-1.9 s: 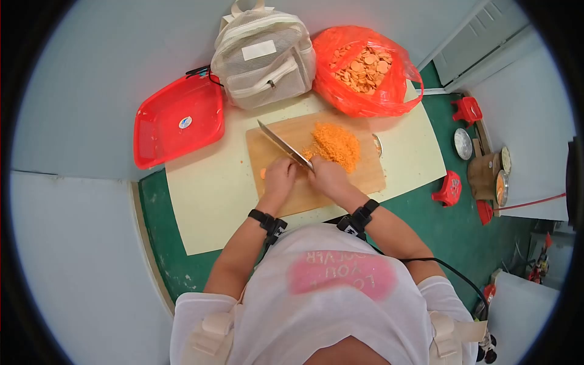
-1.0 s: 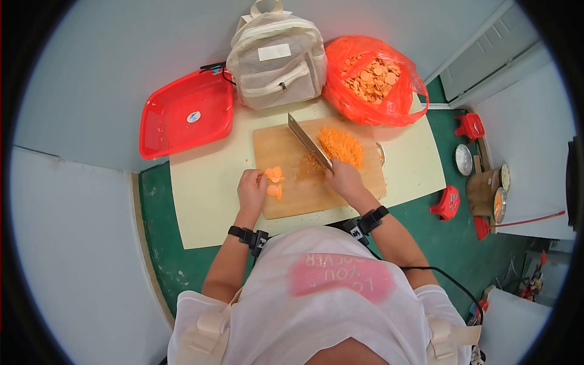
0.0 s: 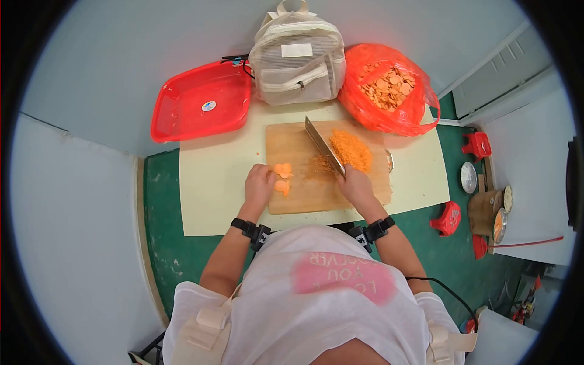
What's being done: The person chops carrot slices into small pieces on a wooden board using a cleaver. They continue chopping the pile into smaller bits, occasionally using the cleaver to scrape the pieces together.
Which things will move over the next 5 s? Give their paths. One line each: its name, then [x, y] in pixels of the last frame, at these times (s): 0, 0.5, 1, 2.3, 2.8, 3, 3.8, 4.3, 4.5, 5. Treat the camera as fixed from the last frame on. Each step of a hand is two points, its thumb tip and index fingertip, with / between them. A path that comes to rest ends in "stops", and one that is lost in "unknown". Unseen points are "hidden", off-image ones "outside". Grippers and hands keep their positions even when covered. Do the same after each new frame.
steel cleaver: [325, 147] [339, 145] [328, 161] [324, 156] [321, 153] [318, 149] [316, 152] stops
small stack of carrot slices: [286, 170] [287, 168] [291, 167] [327, 163] stops
left hand: [273, 174]/[271, 172] [288, 174]/[287, 166] [289, 173]/[292, 163] [330, 175]/[333, 167] [330, 176]/[332, 166] [326, 175]/[330, 166] [327, 176]/[331, 168] stops
right hand: [340, 176]/[345, 173] [351, 175]/[354, 173] [346, 187]/[350, 182] [340, 184]/[346, 182] [341, 183]/[344, 184] [337, 177]/[340, 178] [339, 181]/[341, 182] [338, 181]/[339, 180] stops

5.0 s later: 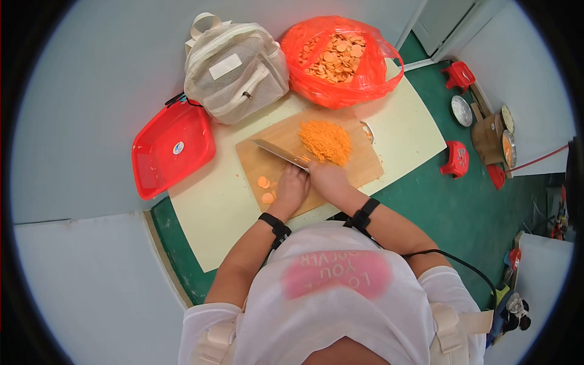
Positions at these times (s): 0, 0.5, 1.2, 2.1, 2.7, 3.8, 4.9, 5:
steel cleaver: [282, 155] [281, 156] [279, 156] [281, 160] [285, 162] [286, 162] [288, 152] [294, 146]

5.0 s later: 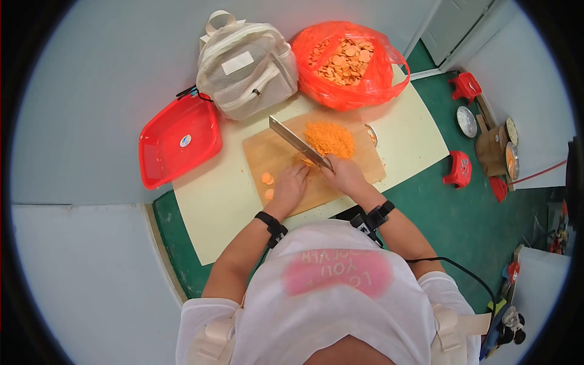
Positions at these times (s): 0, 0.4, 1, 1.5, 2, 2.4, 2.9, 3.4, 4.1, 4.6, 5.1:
steel cleaver: [299, 143] [317, 138] [314, 142] [305, 137] stops
left hand: [307, 178]/[308, 169] [304, 164]/[308, 154] [310, 163]/[308, 159] [309, 163]/[308, 160] [310, 163]/[308, 158] [231, 135]/[230, 111] [284, 354]/[236, 327] [310, 328]/[281, 309] [316, 303]/[310, 284] [303, 168]/[299, 161] [309, 160]/[306, 157]
right hand: [325, 169]/[328, 167] [337, 168]/[343, 165] [333, 168]/[339, 166] [323, 165]/[329, 163] stops

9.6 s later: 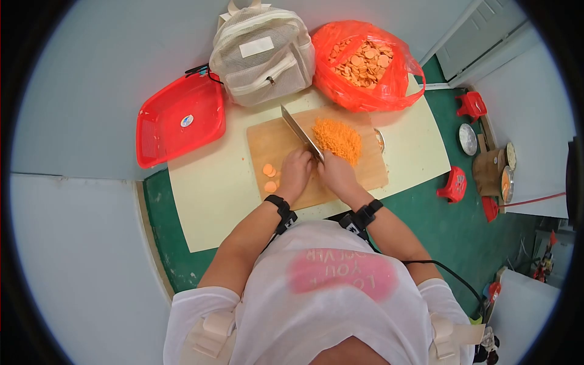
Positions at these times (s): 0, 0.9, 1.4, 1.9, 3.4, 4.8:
steel cleaver: [302, 133] [309, 127] [319, 127] [311, 135] [312, 132] [315, 138]
right hand: [320, 163]/[324, 160] [324, 158]/[327, 157] [333, 160]/[336, 159] [330, 165]/[334, 161] [330, 162]/[333, 158] [343, 161]/[346, 159]

